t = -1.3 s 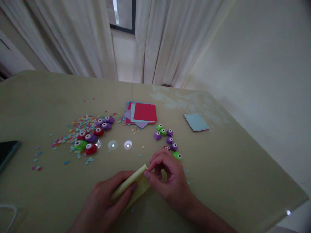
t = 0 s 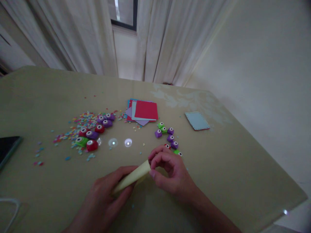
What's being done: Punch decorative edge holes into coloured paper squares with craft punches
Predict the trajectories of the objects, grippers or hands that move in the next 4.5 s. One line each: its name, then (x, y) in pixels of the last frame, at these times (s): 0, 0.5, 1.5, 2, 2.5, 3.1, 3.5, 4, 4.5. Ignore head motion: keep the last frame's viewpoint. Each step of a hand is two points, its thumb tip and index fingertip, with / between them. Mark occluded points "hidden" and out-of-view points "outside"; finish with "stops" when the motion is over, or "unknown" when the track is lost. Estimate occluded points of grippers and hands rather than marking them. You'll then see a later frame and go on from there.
left hand: (132, 183)/(138, 171) (132, 181)/(136, 169) (130, 182)/(138, 169) (131, 184)/(137, 170) (133, 184)/(139, 172) (134, 185)/(140, 172) (133, 186)/(140, 173) (133, 183)/(139, 171) (134, 176)/(135, 164)
right hand: (150, 174)/(152, 172) (148, 176)/(150, 172) (147, 174)/(150, 170) (148, 172)/(151, 169) (152, 170)/(152, 169) (154, 172)/(154, 172) (156, 174)/(155, 173) (155, 171)/(151, 173) (164, 151)/(161, 153)

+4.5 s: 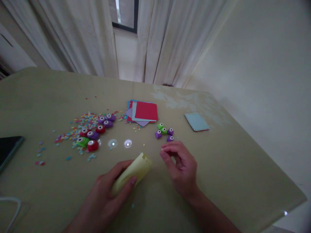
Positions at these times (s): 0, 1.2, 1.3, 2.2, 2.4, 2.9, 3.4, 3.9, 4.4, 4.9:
red craft punch: (93, 146) (93, 146) (97, 150) (141, 194) (138, 187) (139, 181) (138, 194) (139, 193) (139, 196) (138, 198)
left hand: (134, 176)/(135, 164) (122, 172)/(122, 148) (105, 152)/(104, 141) (142, 198)/(148, 187) (139, 191)/(147, 183) (141, 188)/(145, 171) (141, 205)/(141, 186) (138, 207)/(142, 181) (139, 219)/(142, 181) (139, 209)/(141, 188)
right hand: (164, 152)/(161, 153) (138, 176)/(142, 154) (137, 180)/(140, 162) (190, 150)/(189, 173) (205, 150)/(204, 170) (143, 186)/(149, 167) outside/(129, 173) outside/(134, 170) (134, 221)/(136, 171) (131, 218)/(131, 176)

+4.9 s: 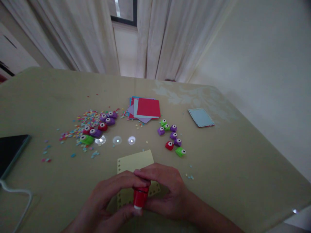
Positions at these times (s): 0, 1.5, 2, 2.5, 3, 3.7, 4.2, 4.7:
red craft punch: (141, 196) (139, 193) (142, 179) (162, 165) (160, 164) (156, 165) (154, 168) (152, 170)
left hand: (142, 207)/(144, 186) (140, 198)/(144, 187) (140, 181)/(144, 172) (144, 187)/(150, 163) (143, 182)/(147, 160) (144, 186)/(148, 159) stops
right hand: (135, 216)/(133, 174) (134, 216)/(134, 171) (132, 199)/(135, 162) (156, 168)/(157, 166) (156, 163)/(156, 164) (151, 167)/(152, 163) (152, 166)/(152, 165) (150, 169)/(151, 165)

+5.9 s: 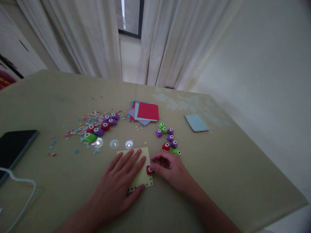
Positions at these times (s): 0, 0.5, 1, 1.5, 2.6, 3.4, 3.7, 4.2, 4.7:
red craft punch: (150, 170) (150, 170) (151, 170) (151, 170) hidden hidden (171, 150) stops
red craft punch: (105, 126) (105, 126) (105, 126) (105, 126) (105, 126) (153, 147) (152, 155) stops
left hand: (141, 182)/(147, 158) (143, 183)/(147, 159) (144, 182)/(147, 159) (144, 182)/(147, 158) (141, 181)/(145, 159) (140, 181)/(145, 159) (138, 178)/(142, 156) (136, 178)/(140, 153) (135, 175)/(139, 153)
right hand: (148, 166)/(151, 162) (145, 174)/(159, 166) (150, 171)/(160, 165) (148, 172)/(162, 165) (132, 145)/(133, 142) (150, 149)/(148, 142) (151, 158)/(146, 151) (150, 161)/(146, 152) (150, 161)/(148, 155)

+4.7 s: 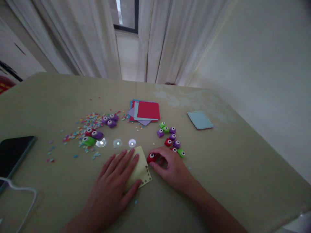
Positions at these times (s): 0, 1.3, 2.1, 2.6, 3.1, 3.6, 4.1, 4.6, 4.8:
red craft punch: (152, 158) (147, 164) (147, 164) (147, 164) (147, 165) (147, 164) (155, 153) (162, 144) (162, 144)
green craft punch: (89, 141) (89, 141) (89, 141) (89, 141) (89, 141) (89, 141) (89, 141) (90, 145) (121, 146)
left hand: (137, 178)/(140, 155) (137, 180)/(141, 156) (138, 180)/(141, 156) (138, 180)/(142, 156) (138, 179)/(141, 156) (138, 178)/(141, 157) (139, 179)/(142, 158) (142, 184)/(141, 165) (141, 184)/(142, 163)
right hand: (152, 163)/(149, 157) (149, 167)/(144, 162) (146, 162)/(150, 158) (143, 166)/(154, 161) (146, 165)/(156, 160) (142, 167)/(155, 161) (145, 146)/(146, 145) (90, 146)/(92, 144) (121, 148)/(118, 145)

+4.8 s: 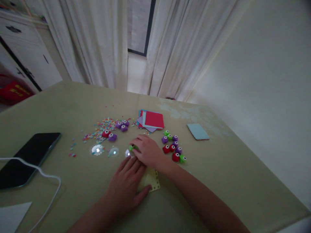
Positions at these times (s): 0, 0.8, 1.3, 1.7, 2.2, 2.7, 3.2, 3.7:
pale yellow paper square: (147, 178) (146, 169) stops
green craft punch: (132, 148) (162, 161) (159, 163) (158, 163) stops
left hand: (148, 184)/(149, 165) (147, 180)/(151, 159) (146, 181)/(150, 160) (147, 182)/(150, 158) (147, 181)/(149, 157) (147, 184)/(151, 159) stops
right hand: (132, 149)/(130, 147) (162, 167)/(162, 157) (160, 168)/(159, 160) (159, 167)/(158, 160) stops

